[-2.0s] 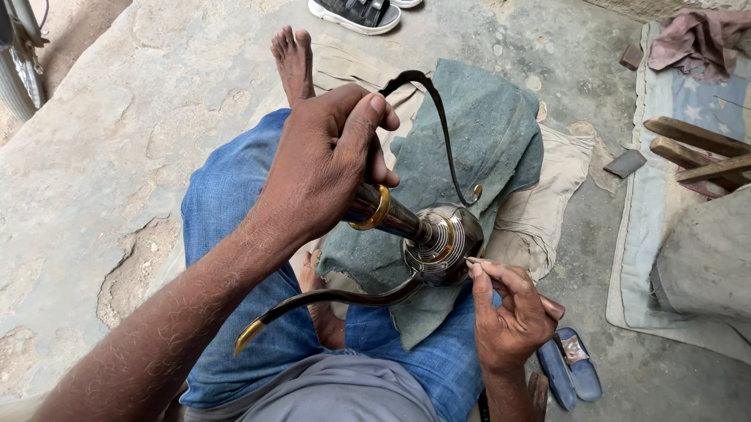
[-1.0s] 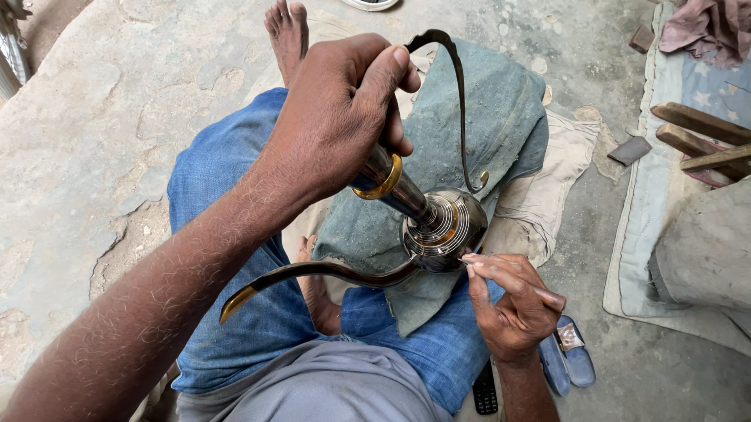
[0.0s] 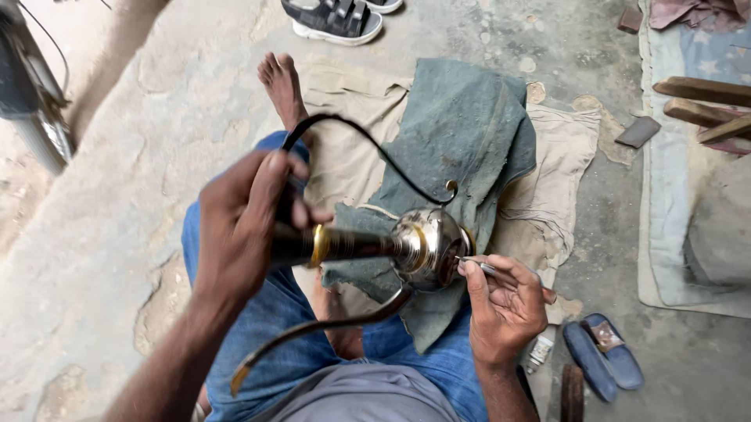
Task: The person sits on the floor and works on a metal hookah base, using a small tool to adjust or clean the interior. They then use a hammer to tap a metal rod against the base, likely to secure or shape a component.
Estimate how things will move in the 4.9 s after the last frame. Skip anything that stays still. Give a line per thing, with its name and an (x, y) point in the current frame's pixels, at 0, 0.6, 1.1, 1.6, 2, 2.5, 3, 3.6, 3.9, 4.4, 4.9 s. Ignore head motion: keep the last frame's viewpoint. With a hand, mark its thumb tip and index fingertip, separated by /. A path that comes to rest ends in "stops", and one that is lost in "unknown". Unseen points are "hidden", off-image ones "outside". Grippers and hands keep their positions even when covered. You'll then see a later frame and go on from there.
dark metal ewer with gold trim: (401, 247) (392, 255) (399, 249) (398, 248) (399, 246) (399, 245) (394, 243) (394, 242) (396, 242) (402, 227) (409, 226)
slim metal engraving tool: (501, 275) (492, 267) (494, 261) (496, 259) (495, 257) (497, 258) (494, 261) (495, 261) (499, 268) (506, 213) (513, 207)
left hand: (276, 160)/(304, 180) (242, 243)/(273, 248) (250, 236)/(280, 242) (251, 235)/(281, 241) (253, 230)/(281, 237) (255, 223)/(284, 230) (249, 212)/(279, 221) (249, 203)/(280, 216) (252, 198)/(282, 211) (264, 158)/(289, 176) (269, 156)/(292, 174)
right hand: (474, 267)/(494, 256) (463, 251)/(471, 244) (465, 246)/(472, 237) (467, 244)/(473, 236) (465, 244)/(473, 236) (460, 249)/(466, 243) (452, 259)/(459, 252) (453, 268)/(457, 262) (459, 273)/(464, 269) (474, 224)/(476, 216) (474, 221)/(477, 214)

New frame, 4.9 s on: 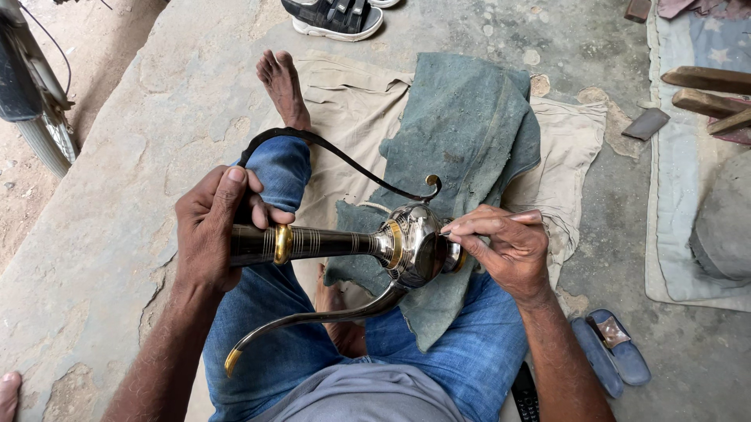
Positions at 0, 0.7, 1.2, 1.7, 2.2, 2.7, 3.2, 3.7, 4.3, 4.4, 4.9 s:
dark metal ewer with gold trim: (385, 245) (395, 241) (399, 240) (399, 238) (400, 236) (394, 256) (385, 264) (384, 262) (380, 260) (384, 257) (424, 208)
slim metal engraving tool: (495, 225) (511, 233) (509, 258) (512, 252) (509, 269) (506, 288) (493, 290) (489, 298) (483, 302) (498, 300) (534, 260)
left hand: (232, 171)/(259, 190) (244, 169)/(269, 187) (247, 169)/(270, 186) (247, 165)/(272, 183) (247, 169)/(271, 186) (229, 230)/(256, 240) (219, 267)/(247, 273) (220, 265)/(248, 269) (213, 260)/(241, 266) (214, 244)/(244, 253) (333, 32)/(344, 75)
right hand: (455, 239)/(458, 232) (474, 246)/(477, 240) (478, 253)/(483, 241) (477, 247)/(484, 237) (475, 258)/(480, 250) (472, 279)/(482, 269) (462, 276)/(470, 267) (458, 280)/(467, 275) (452, 284)/(459, 281) (464, 283)/(473, 278) (486, 252)/(494, 248)

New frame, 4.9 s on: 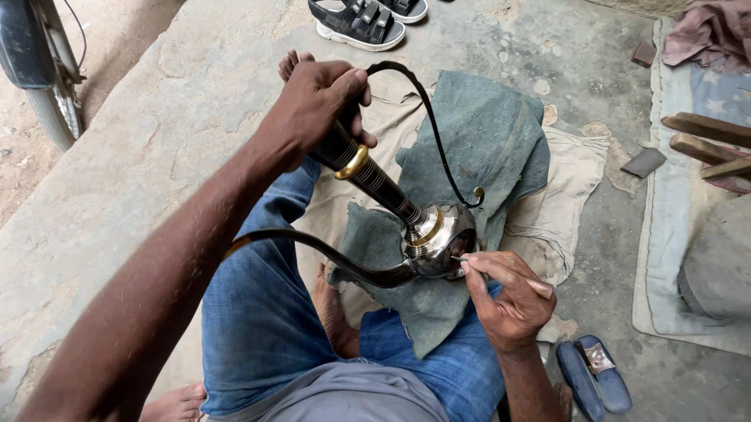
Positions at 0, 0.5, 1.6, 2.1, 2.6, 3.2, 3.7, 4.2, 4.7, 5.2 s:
dark metal ewer with gold trim: (418, 222) (439, 222) (441, 232) (441, 230) (441, 229) (445, 223) (450, 222) (443, 227) (393, 238) (327, 218)
slim metal engraving tool: (503, 274) (521, 275) (512, 285) (510, 286) (510, 284) (542, 252) (547, 248) (523, 304) (451, 325) (431, 322)
left hand: (359, 71)/(364, 105) (406, 68)/(402, 99) (412, 77)/(408, 110) (415, 79)/(408, 112) (416, 79)/(409, 111) (415, 77)/(413, 107) (422, 71)/(418, 103) (411, 74)/(409, 107) (338, 111)/(348, 145) (322, 103)/(332, 129)
right hand: (466, 264)/(472, 261) (483, 259)/(494, 252) (476, 277)/(483, 273) (475, 282)/(481, 277) (476, 282)/(481, 278) (508, 249)/(515, 245) (509, 246)/(518, 244) (500, 302)/(508, 302) (433, 325)/(435, 314) (420, 318)/(423, 308)

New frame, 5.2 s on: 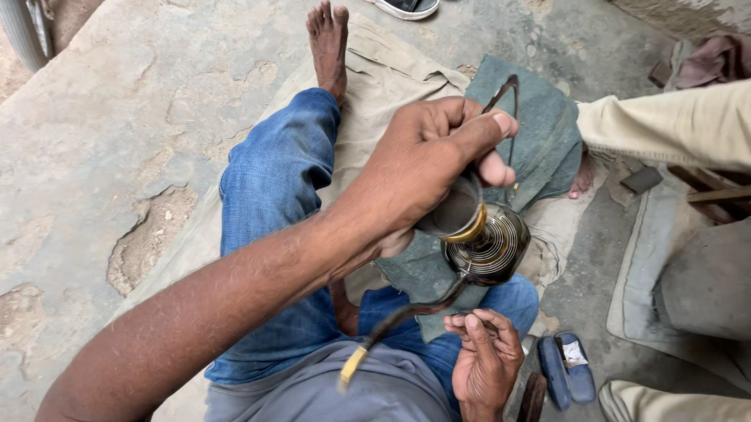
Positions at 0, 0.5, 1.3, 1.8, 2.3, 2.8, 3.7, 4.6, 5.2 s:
dark metal ewer with gold trim: (476, 236) (502, 248) (480, 298) (505, 218) (483, 247) (483, 283) (447, 208) (472, 227) (496, 245)
slim metal engraving tool: (483, 325) (519, 332) (516, 350) hidden hidden hidden hidden hidden hidden
white rope loop: (404, 202) (404, 202) (404, 202) (404, 202) (404, 202) (425, 226) (421, 184) (468, 165) (528, 140)
left hand: (503, 121)/(496, 147) (514, 132)/(515, 149) (424, 290)/(443, 276) (480, 353)/(528, 325) (440, 336)/(449, 332) (443, 219)/(431, 214) (388, 144)/(389, 142) unknown
right hand: (472, 320)/(477, 311) (517, 330)/(520, 321) (518, 341)/(516, 336) (509, 372)/(511, 375) (476, 291)/(457, 260) (469, 333)/(459, 292) (435, 237)/(415, 221) (472, 387)/(466, 374) (468, 415)/(470, 403)

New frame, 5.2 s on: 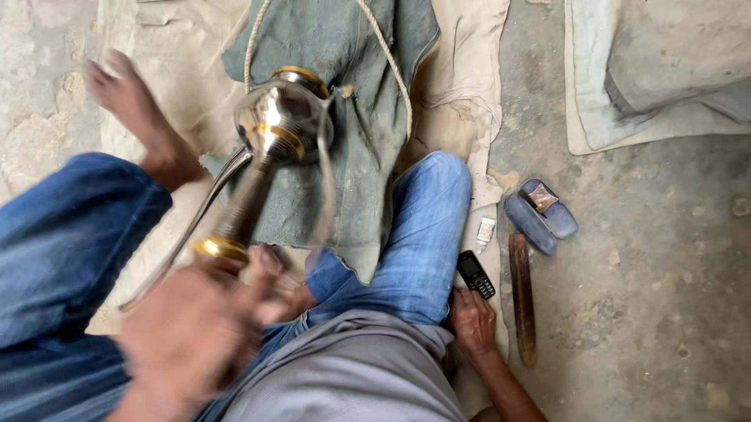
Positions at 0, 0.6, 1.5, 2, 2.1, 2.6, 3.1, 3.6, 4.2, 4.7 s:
dark metal ewer with gold trim: (270, 152) (186, 212) (278, 208) (269, 212) (267, 213) (319, 232) (287, 234) (256, 212) (275, 205) (276, 205)
slim metal engraving tool: hidden (472, 231) (417, 194) (425, 191) (426, 190) (439, 199) (437, 206) (426, 184) (428, 189) (413, 192)
left hand: (257, 274)/(253, 267) (5, 249)/outside (84, 304)/(91, 264) (167, 334)/(129, 299) (188, 351)/(141, 313) (191, 364)/(211, 341) (200, 362)/(183, 375) (151, 319)/(124, 282) (155, 270)/(122, 248) (102, 254)/(93, 237)
right hand: (459, 301)/(457, 290) (464, 225)/(456, 218) (385, 199)/(392, 176) (391, 193)/(397, 178) (393, 194)/(397, 181) (403, 202)/(409, 190) (401, 210)/(406, 199) (391, 190)/(392, 174) (391, 192)/(395, 184) (378, 193)/(383, 183)

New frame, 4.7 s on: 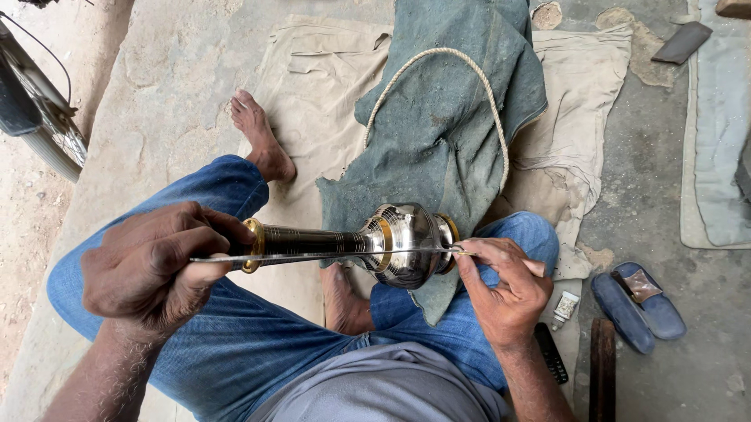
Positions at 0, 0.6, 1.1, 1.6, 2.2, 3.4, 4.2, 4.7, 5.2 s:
dark metal ewer with gold trim: (370, 244) (375, 247) (366, 255) (342, 292) (339, 272) (348, 281) (349, 274) (348, 284) (348, 188)
slim metal engraving tool: (498, 258) (496, 262) (470, 208) (443, 244) (483, 248) (467, 261) (478, 254) (505, 294) (500, 266)
left hand: (229, 255)/(223, 239) (220, 265)/(218, 246) (155, 291)/(193, 230) (225, 329)/(235, 302) (251, 327)/(202, 303) (224, 326)/(218, 312) (231, 311)/(222, 307) (235, 324)/(219, 318) (277, 313)/(305, 306)
right hand: (460, 252)/(466, 243) (459, 254)/(463, 246) (440, 214)/(445, 202) (405, 233)/(410, 225) (453, 246)/(460, 234) (434, 263)/(432, 255) (444, 253)/(446, 240) (468, 280)/(477, 266) (492, 252)/(485, 253)

